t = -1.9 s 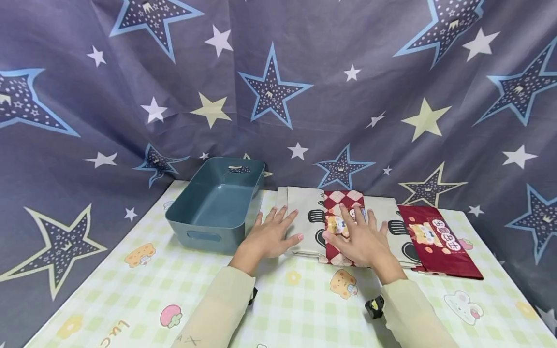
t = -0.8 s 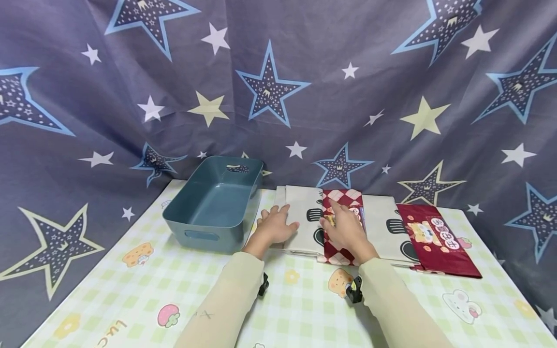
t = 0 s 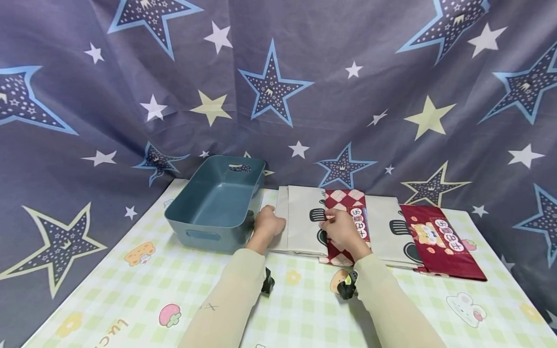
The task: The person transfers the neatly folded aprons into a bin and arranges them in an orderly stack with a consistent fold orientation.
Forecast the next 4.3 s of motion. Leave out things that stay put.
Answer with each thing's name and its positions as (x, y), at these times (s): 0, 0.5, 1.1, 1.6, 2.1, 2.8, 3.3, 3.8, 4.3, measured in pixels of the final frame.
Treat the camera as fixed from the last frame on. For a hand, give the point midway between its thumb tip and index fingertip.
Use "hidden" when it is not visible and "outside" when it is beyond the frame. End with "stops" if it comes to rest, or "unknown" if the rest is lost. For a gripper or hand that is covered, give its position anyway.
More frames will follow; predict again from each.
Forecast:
folded cream apron with utensil print: (302, 219) (305, 220) (312, 216) (312, 203) (306, 188) (273, 181) (243, 181) (223, 182) (217, 183)
left hand: (270, 214) (279, 216) (286, 208) (287, 195) (282, 179) (249, 173) (221, 174) (204, 173) (199, 175)
right hand: (315, 217) (317, 218) (323, 212) (324, 201) (317, 187) (286, 177) (262, 179) (243, 180) (239, 180)

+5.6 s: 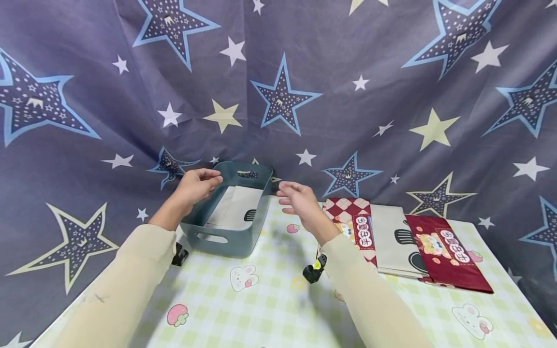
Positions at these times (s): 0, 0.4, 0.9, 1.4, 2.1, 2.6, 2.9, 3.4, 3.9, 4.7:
left hand: (216, 177) (239, 179) (279, 193) (304, 207) (313, 221) (314, 227) (315, 228) stops
right hand: (273, 185) (292, 187) (326, 196) (356, 201) (367, 212) (365, 225) (365, 230) (362, 231) (361, 230) (357, 227)

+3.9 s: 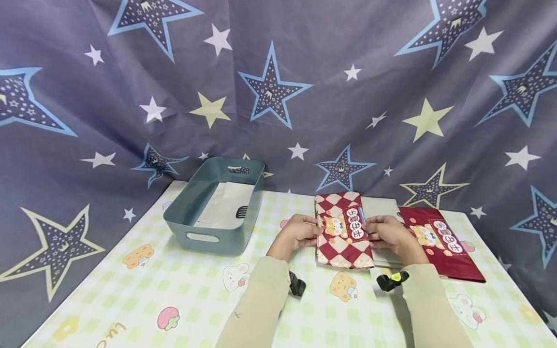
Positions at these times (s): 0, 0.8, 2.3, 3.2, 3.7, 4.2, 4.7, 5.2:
folded red and cream diamond-pattern apron: (343, 227) (340, 226) (332, 211) (319, 199) (299, 194) (275, 188) (252, 187) (233, 186)
left hand: (314, 226) (312, 226) (302, 208) (290, 194) (272, 189) (247, 184) (224, 181) (207, 180)
right hand: (355, 225) (350, 221) (346, 207) (334, 198) (316, 192) (292, 187) (269, 184) (251, 178)

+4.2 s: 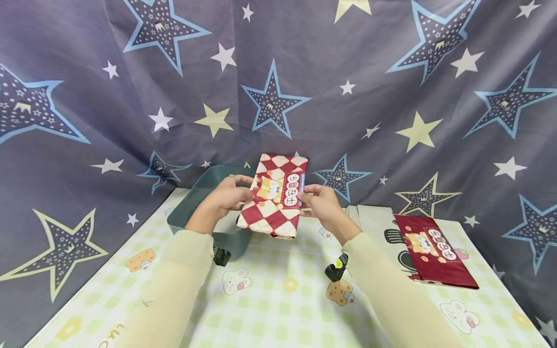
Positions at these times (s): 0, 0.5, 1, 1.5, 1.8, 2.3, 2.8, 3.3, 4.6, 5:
folded red and cream diamond-pattern apron: (275, 193) (253, 191) (236, 191) (223, 189) (228, 211) stops
left hand: (248, 189) (227, 187) (210, 185) (197, 186) (192, 185) (199, 186) (216, 188) (245, 185) (321, 219) (333, 229)
right hand: (292, 193) (269, 190) (252, 184) (248, 177) (254, 177) (258, 178) (274, 181) (304, 186) (377, 210) (395, 215)

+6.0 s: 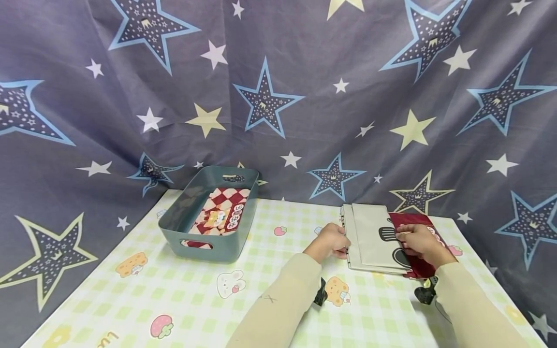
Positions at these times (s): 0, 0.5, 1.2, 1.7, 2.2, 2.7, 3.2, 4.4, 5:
folded cream apron with utensil print: (373, 238) (373, 239) (371, 235) (362, 225) (353, 217) (344, 211) (335, 208) (299, 201) (277, 197)
left hand: (340, 239) (343, 242) (346, 235) (335, 225) (326, 218) (317, 210) (308, 207) (271, 201) (248, 196)
right hand: (388, 233) (383, 238) (379, 231) (372, 223) (364, 215) (356, 208) (349, 206) (315, 200) (293, 196)

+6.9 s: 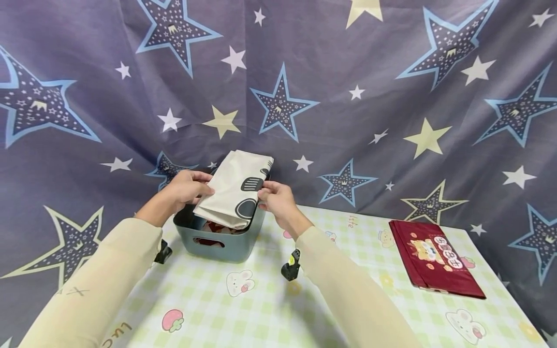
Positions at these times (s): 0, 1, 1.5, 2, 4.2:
folded cream apron with utensil print: (236, 189) (234, 215) stops
left hand: (209, 185) (207, 190) (226, 193) (256, 195) (360, 240)
right hand: (252, 188) (260, 191) (275, 195) (308, 200) (446, 248)

